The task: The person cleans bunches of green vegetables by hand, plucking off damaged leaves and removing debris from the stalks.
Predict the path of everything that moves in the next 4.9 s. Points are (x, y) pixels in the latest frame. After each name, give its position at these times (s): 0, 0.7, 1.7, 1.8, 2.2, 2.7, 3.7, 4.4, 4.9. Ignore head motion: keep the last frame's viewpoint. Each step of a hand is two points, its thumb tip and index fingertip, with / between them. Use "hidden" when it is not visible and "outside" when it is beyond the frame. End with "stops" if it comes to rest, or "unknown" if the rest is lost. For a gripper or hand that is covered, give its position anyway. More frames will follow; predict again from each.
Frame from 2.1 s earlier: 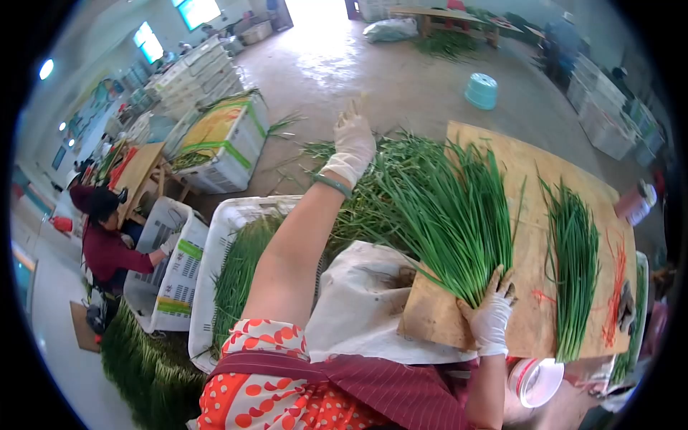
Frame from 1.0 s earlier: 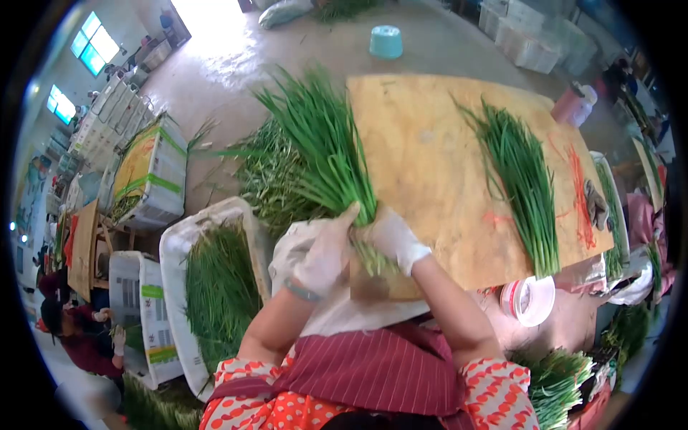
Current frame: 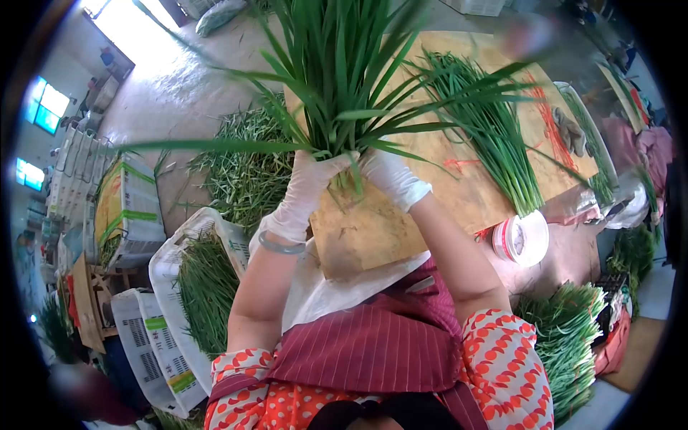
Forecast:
bunch of green garlic chives: (342, 97) (318, 140) (343, 158) (304, 156) (259, 132) (315, 107) (339, 157) (338, 151) (339, 151)
left hand: (352, 155)/(341, 128) (351, 152)/(349, 146) (275, 170)/(265, 150) (241, 164)/(234, 153) (244, 183)/(238, 170) (359, 143)/(387, 136) (377, 210)/(384, 198) (377, 210)/(384, 204) (405, 235)/(410, 224)
right hand: (335, 165)/(340, 133) (338, 176)/(352, 151) (380, 236)/(381, 199) (327, 234)/(323, 221) (286, 166)/(287, 160) (389, 158)/(383, 131) (375, 193)/(380, 164) (358, 172)/(372, 167) (354, 207)/(379, 152)

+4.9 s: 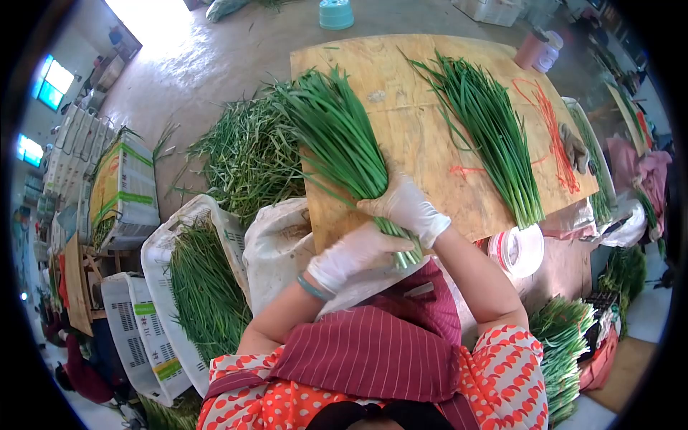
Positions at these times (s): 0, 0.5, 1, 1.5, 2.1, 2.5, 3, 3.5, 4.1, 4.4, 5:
bunch of green garlic chives: (346, 148) (366, 71) (367, 69) (430, 103) (385, 183) (287, 177) (252, 195) (347, 163) (498, 152) (503, 156) (499, 142)
left hand: (407, 239)/(413, 229) (403, 112)/(377, 72) (400, 138)/(374, 101) (444, 111)/(443, 104) (355, 149)/(379, 137) (248, 152)/(272, 123) (221, 184)/(235, 161) (324, 136)/(345, 115) (505, 138)/(503, 136) (508, 140)/(502, 140) (476, 147)/(470, 140)
right hand: (358, 207)/(387, 152) (349, 150)/(398, 74) (351, 163)/(388, 100) (448, 176)/(464, 117) (452, 165)/(449, 146) (452, 103)/(451, 106) (405, 11)/outside (499, 178)/(530, 145) (508, 171)/(525, 157) (531, 164)/(530, 151) (495, 187)/(521, 145)

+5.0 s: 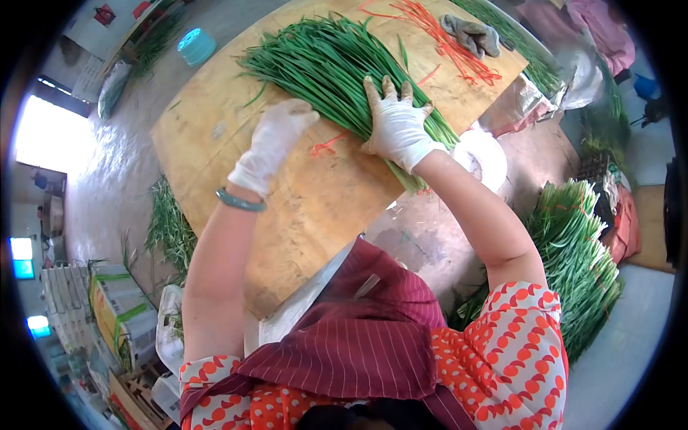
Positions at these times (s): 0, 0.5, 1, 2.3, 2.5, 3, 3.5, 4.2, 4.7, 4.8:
left hand: (319, 117)/(317, 111) (337, 147)/(328, 140) (350, 147)/(362, 104) (188, 321)/(176, 308) (214, 375)/(204, 368) (254, 395)/(248, 395) (198, 377)/(196, 381) (189, 323)/(183, 343) (191, 339)/(188, 339) (193, 346)/(192, 344)
right hand: (368, 145)/(373, 78) (368, 138)/(377, 76) (414, 158)/(427, 98) (287, 301)/(293, 296) (236, 267)/(246, 267) (173, 303)/(175, 301) (220, 350)/(220, 348) (206, 348)/(209, 345) (199, 346)/(200, 343) (186, 342)/(186, 335)

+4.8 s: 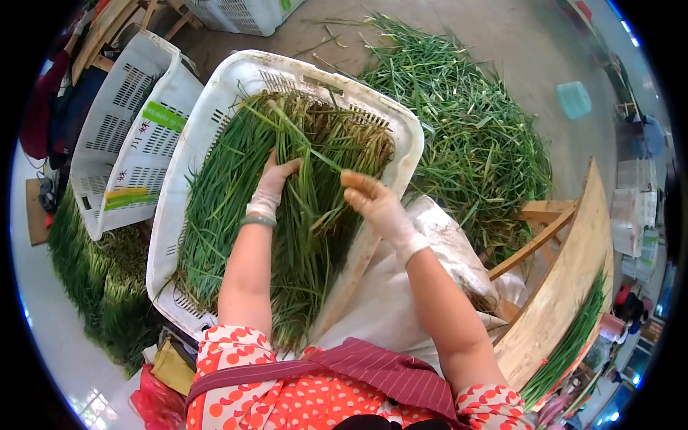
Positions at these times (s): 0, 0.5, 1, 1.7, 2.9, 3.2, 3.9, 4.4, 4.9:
bunch of green garlic chives: (303, 188) (303, 209) (333, 186) (394, 224) (560, 283) (567, 332) (559, 325) (627, 368) hidden
left hand: (301, 163)/(289, 143) (292, 169)/(282, 162) (346, 205)/(316, 162) (316, 212)/(315, 184) (498, 333)/(515, 312) (542, 353)/(544, 331) (546, 312)/(538, 307) (603, 375)/(616, 345) (591, 410)/(617, 380)
right hand: (346, 194)/(346, 178) (349, 205)/(351, 203) (343, 172)/(358, 136) (488, 154)/(473, 138) (579, 325)/(576, 312) (569, 365)/(568, 348) (565, 317)/(572, 296) (567, 363)/(603, 332) (583, 377)/(603, 357)

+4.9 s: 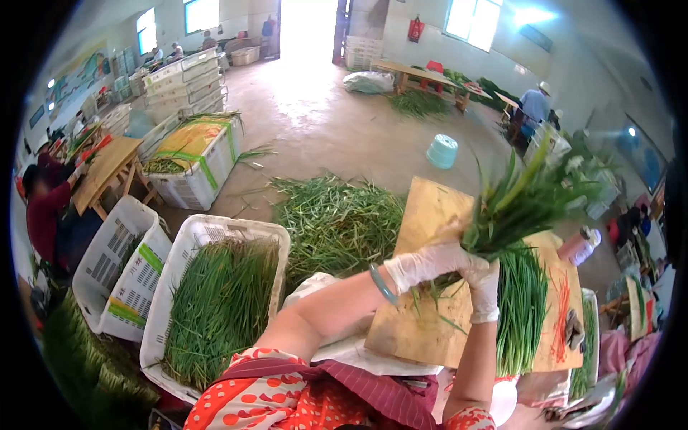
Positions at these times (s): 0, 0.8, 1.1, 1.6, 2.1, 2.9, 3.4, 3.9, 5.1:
bunch of green garlic chives: (505, 220) (407, 210) (355, 165) (342, 185) (312, 194) (290, 195) (293, 196) (279, 214) (274, 237)
left hand: (485, 265)/(487, 228) (420, 122)/(420, 128) (318, 85)/(324, 89) (278, 158)/(284, 154) (233, 167)/(238, 154) (214, 177)/(221, 162) (217, 180)/(230, 155) (205, 183)/(216, 179) (209, 198)/(208, 191)
right hand: (454, 267)/(470, 244) (413, 291)/(417, 286) (444, 278)/(437, 277) (422, 170)/(419, 173) (387, 209)/(375, 203) (337, 200)/(340, 195) (363, 195)/(356, 198) (381, 196)/(375, 198) (367, 217)/(361, 220)

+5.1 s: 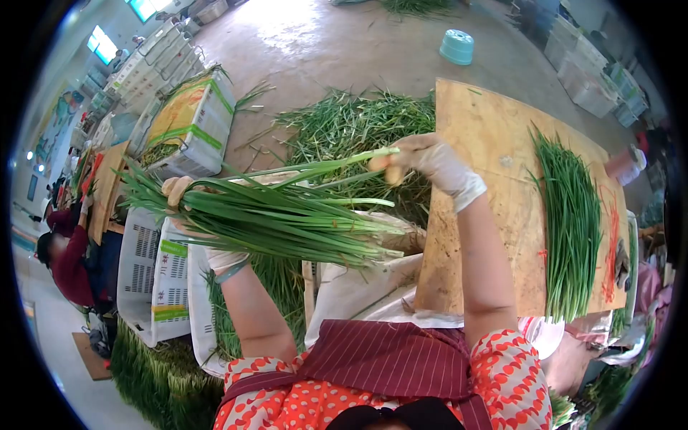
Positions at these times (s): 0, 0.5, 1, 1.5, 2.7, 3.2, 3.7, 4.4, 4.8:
bunch of green garlic chives: (269, 217) (261, 213) (259, 218) (255, 211) (260, 193) (230, 192) (251, 173) (258, 170) (221, 195)
left hand: (169, 206)/(164, 197) (164, 201)/(164, 196) (165, 207)/(164, 202) (165, 200)/(163, 188) (172, 197)/(169, 182) (157, 197)/(151, 176) (177, 189)/(185, 170) (173, 195)/(175, 187) (165, 218)/(159, 199)
right hand: (392, 157)/(384, 162) (344, 165)/(339, 156) (345, 162)/(339, 140) (341, 207)/(332, 177) (377, 186)/(379, 175) (341, 222)/(344, 202) (350, 111)/(345, 87) (371, 137)/(366, 131) (326, 154)/(326, 158)

